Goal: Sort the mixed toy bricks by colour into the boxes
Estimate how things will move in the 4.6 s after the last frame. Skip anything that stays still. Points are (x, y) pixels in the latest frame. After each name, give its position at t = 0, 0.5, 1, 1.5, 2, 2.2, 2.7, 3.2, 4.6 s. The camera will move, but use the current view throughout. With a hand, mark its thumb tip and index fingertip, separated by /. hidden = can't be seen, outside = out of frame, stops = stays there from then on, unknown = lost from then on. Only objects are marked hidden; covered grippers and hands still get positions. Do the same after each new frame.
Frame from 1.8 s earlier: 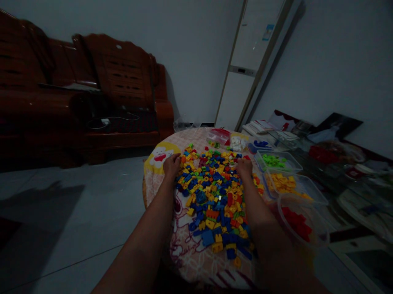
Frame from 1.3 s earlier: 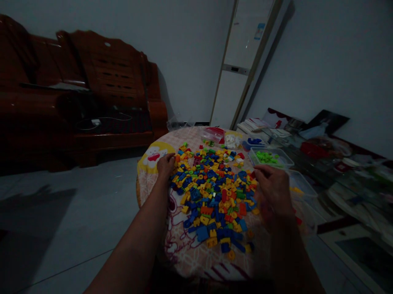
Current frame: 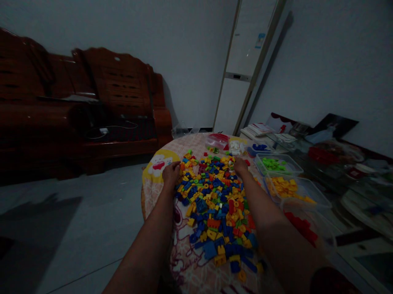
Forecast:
right hand: (235, 162)/(234, 159) (230, 175)/(224, 175) (239, 162)/(236, 156) (231, 165)/(229, 163) (238, 183)/(234, 183) (260, 190)/(255, 191) (279, 197)/(272, 200) (240, 176)/(237, 180) (230, 156)/(232, 155)

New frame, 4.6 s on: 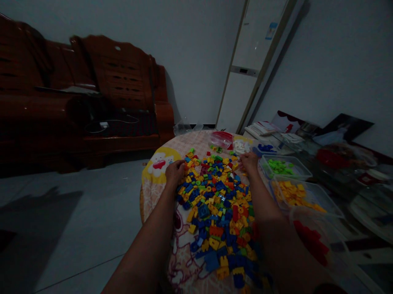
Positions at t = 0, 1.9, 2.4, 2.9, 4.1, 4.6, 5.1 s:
right hand: (234, 157)/(236, 156) (236, 149)/(236, 150) (226, 162)/(227, 162) (239, 145)/(239, 145) unknown

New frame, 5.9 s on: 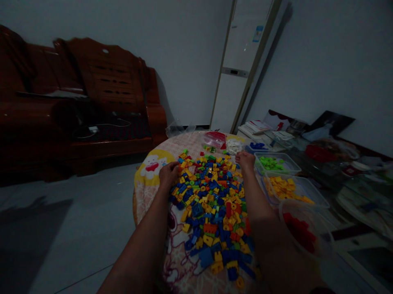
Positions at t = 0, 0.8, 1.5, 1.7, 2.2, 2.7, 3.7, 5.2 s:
left hand: (177, 167)/(179, 163) (177, 167)/(179, 164) (177, 168)/(179, 164) (177, 167)/(179, 164) (177, 168)/(179, 164) (177, 167)/(179, 164) (193, 162)/(195, 158) (225, 174)/(227, 173)
right hand: (238, 153)/(236, 152) (230, 170)/(229, 173) (231, 181)/(230, 183) (233, 184)/(230, 186) (231, 177)/(230, 180) (242, 149)/(240, 146) (240, 187)/(236, 183) (238, 187)/(233, 183)

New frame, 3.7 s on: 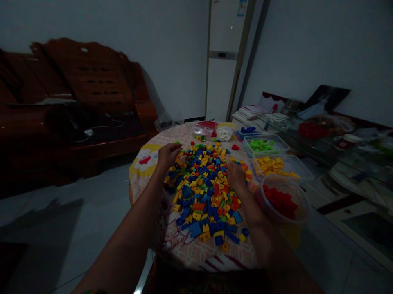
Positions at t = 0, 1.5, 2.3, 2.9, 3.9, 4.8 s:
left hand: (181, 151)/(183, 147) (213, 160)/(216, 159) (222, 136)/(222, 135) (216, 159)/(219, 156) (206, 181)/(212, 173) (202, 179)/(206, 174)
right hand: (228, 170)/(225, 167) (227, 171)/(223, 168) (227, 171)/(223, 168) (233, 169)/(227, 165) (233, 169)/(227, 165) (213, 184)/(210, 185)

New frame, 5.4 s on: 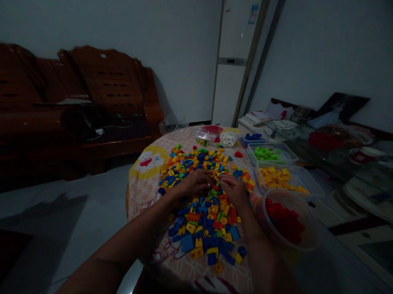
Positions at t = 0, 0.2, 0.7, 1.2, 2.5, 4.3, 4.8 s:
left hand: (209, 185)/(210, 185) (212, 163)/(211, 168) (229, 133)/(227, 132) (186, 178)/(189, 170) (222, 212)/(231, 205) (214, 175)/(214, 178) unknown
right hand: (221, 182)/(218, 183) (231, 176)/(227, 176) (230, 177)/(226, 177) (231, 178)/(228, 176) (236, 175)/(234, 175) stops

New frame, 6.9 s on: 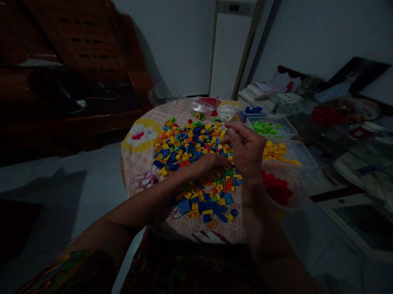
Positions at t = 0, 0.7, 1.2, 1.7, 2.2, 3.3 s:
pile of mixed toy bricks: (196, 165) (199, 164) (200, 165) (198, 162) (195, 159) (198, 153)
left hand: (225, 169)/(232, 173) (243, 207)/(252, 217) (237, 203)/(239, 202) unknown
right hand: (231, 131)/(223, 126) (251, 129)/(244, 124) (250, 132)/(242, 127) (231, 151)/(225, 147) (224, 159)/(218, 157) (223, 164)/(219, 158)

